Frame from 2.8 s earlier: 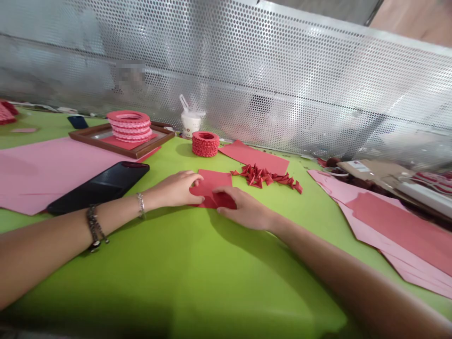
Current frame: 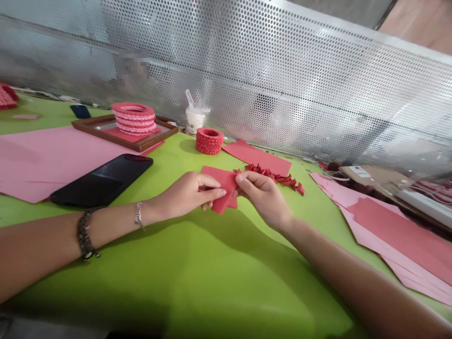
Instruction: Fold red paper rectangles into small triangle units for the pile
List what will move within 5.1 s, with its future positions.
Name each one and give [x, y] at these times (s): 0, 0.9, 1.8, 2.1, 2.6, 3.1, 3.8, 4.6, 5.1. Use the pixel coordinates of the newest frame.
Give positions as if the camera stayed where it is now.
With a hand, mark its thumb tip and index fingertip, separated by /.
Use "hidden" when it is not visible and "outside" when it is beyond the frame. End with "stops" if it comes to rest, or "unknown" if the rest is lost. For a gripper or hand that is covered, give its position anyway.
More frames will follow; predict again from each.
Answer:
small red paper rectangle: [225, 193] [225, 198] [227, 194] [226, 188] [223, 180] [224, 182] [226, 195] stops
left hand: [227, 193]/[218, 207] [227, 194]/[221, 210] [225, 195]/[214, 209] [223, 190]/[219, 206] [222, 182]/[214, 202] [224, 182]/[223, 186] [220, 189]/[208, 208] [224, 192]/[219, 204] [224, 194]/[213, 209]
right hand: [234, 179]/[231, 184] [227, 186]/[228, 204] [228, 187]/[228, 207] [227, 190]/[221, 207] [234, 187]/[231, 196] [232, 196]/[230, 197] [230, 193]/[233, 201] stops

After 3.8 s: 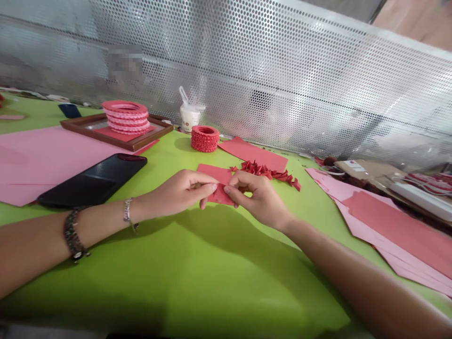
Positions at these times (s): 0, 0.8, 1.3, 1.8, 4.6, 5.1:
small red paper rectangle: [222, 192] [221, 192] [221, 194] [224, 187] [224, 201] [223, 202]
left hand: [216, 186]/[203, 206] [219, 189]/[215, 201] [220, 191]/[209, 206] [217, 184]/[204, 200] [218, 200]/[205, 215] [219, 199]/[207, 214]
right hand: [226, 189]/[228, 197] [225, 191]/[229, 198] [225, 191]/[228, 200] [229, 185]/[232, 188] unknown

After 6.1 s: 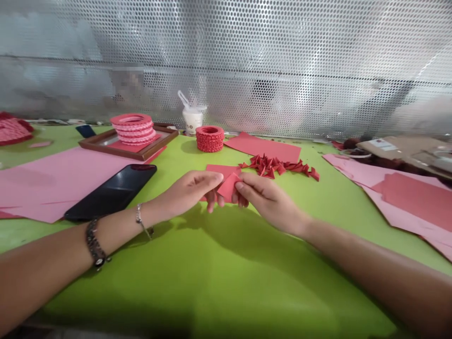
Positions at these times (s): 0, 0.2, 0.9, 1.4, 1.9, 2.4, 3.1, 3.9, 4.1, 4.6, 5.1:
small red paper rectangle: [229, 186] [225, 195] [231, 189] [228, 198] [227, 201] [228, 194] [231, 191] [224, 193] [224, 192] [221, 186] [223, 181]
left hand: [225, 179]/[223, 202] [229, 187]/[226, 216] [227, 185]/[222, 198] [228, 193]/[212, 219] [227, 202]/[226, 224] [229, 200]/[232, 212] [228, 197]/[227, 201] [234, 203]/[226, 200] [233, 204]/[225, 203] [230, 202]/[226, 202] [224, 184]/[220, 195]
right hand: [236, 186]/[235, 201] [233, 193]/[231, 210] [229, 200]/[228, 186] [234, 194]/[226, 189] [234, 194]/[231, 183] [222, 214]/[222, 184] [238, 197]/[229, 200] [231, 195]/[237, 195] [229, 195]/[235, 192] [229, 189]/[232, 199] [235, 189]/[227, 192]

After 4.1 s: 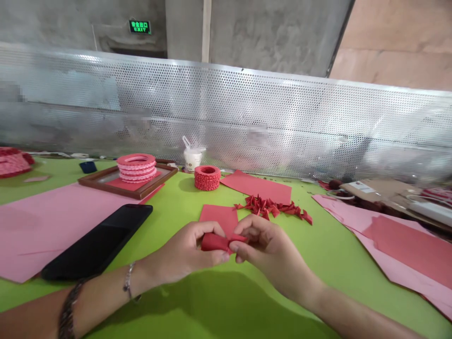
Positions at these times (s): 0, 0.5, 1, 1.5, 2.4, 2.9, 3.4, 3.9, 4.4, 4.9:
small red paper rectangle: [222, 242] [219, 234] [221, 229] [232, 243] [228, 247] [225, 251] [225, 261] [223, 258] [219, 248] [224, 237]
left hand: [231, 256]/[222, 254] [228, 254]/[224, 253] [222, 232]/[217, 244] [229, 247]/[227, 262] [225, 236]/[224, 251] [228, 239]/[219, 254] [228, 246]/[220, 262] [228, 242]/[221, 260] [228, 232]/[220, 258] [228, 239]/[223, 255]
right hand: [228, 246]/[234, 243] [227, 240]/[231, 250] [233, 239]/[225, 242] [236, 234]/[242, 234] [238, 253]/[226, 262] [228, 248]/[228, 259] [227, 251]/[232, 273] [228, 252]/[230, 271] [232, 247]/[231, 252] [238, 223]/[234, 242]

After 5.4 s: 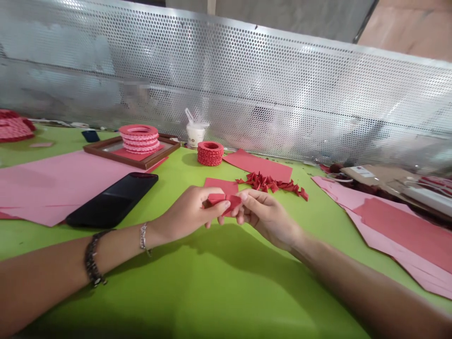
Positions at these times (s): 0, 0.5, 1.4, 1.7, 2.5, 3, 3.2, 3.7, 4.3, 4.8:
small red paper rectangle: [225, 202] [222, 203] [223, 194] [222, 199] [227, 211] [226, 196] [225, 201] [225, 202] [226, 205] [226, 214]
left hand: [229, 205]/[226, 217] [230, 206]/[225, 220] [227, 196]/[222, 209] [228, 193]/[220, 209] [230, 215]/[225, 228] [226, 196]/[219, 206] [227, 198]/[221, 209] [227, 201]/[223, 212] [229, 198]/[224, 214] [231, 205]/[226, 222]
right hand: [239, 197]/[234, 204] [234, 199]/[234, 211] [232, 214]/[229, 214] [238, 215]/[226, 217] [231, 208]/[236, 213] [239, 206]/[235, 196] [236, 212]/[234, 205] [235, 212]/[235, 207] [234, 218]/[229, 213] [235, 223]/[227, 224]

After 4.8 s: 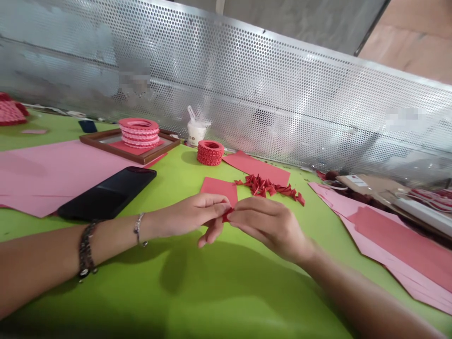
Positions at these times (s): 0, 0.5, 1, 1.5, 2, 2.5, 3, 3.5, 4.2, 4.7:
small red paper rectangle: [220, 190] [220, 190] [220, 190] [220, 190] [220, 190] [220, 190] [220, 190] [220, 190] [241, 217] [240, 214]
left hand: [232, 206]/[227, 222] [236, 216]/[234, 223] [233, 212]/[231, 221] [233, 213]/[230, 231] [234, 219]/[233, 235] [235, 224]/[229, 239] [234, 222]/[231, 240] [220, 228]/[226, 205] [223, 247]/[239, 242] [223, 244]/[236, 242]
right hand: [237, 224]/[228, 224] [241, 207]/[235, 208] [235, 213]/[235, 221] [232, 220]/[238, 231] [228, 227]/[230, 224] [234, 214]/[237, 223] [232, 216]/[235, 217] [261, 177]/[266, 166] [235, 214]/[246, 184] [238, 215]/[239, 205]

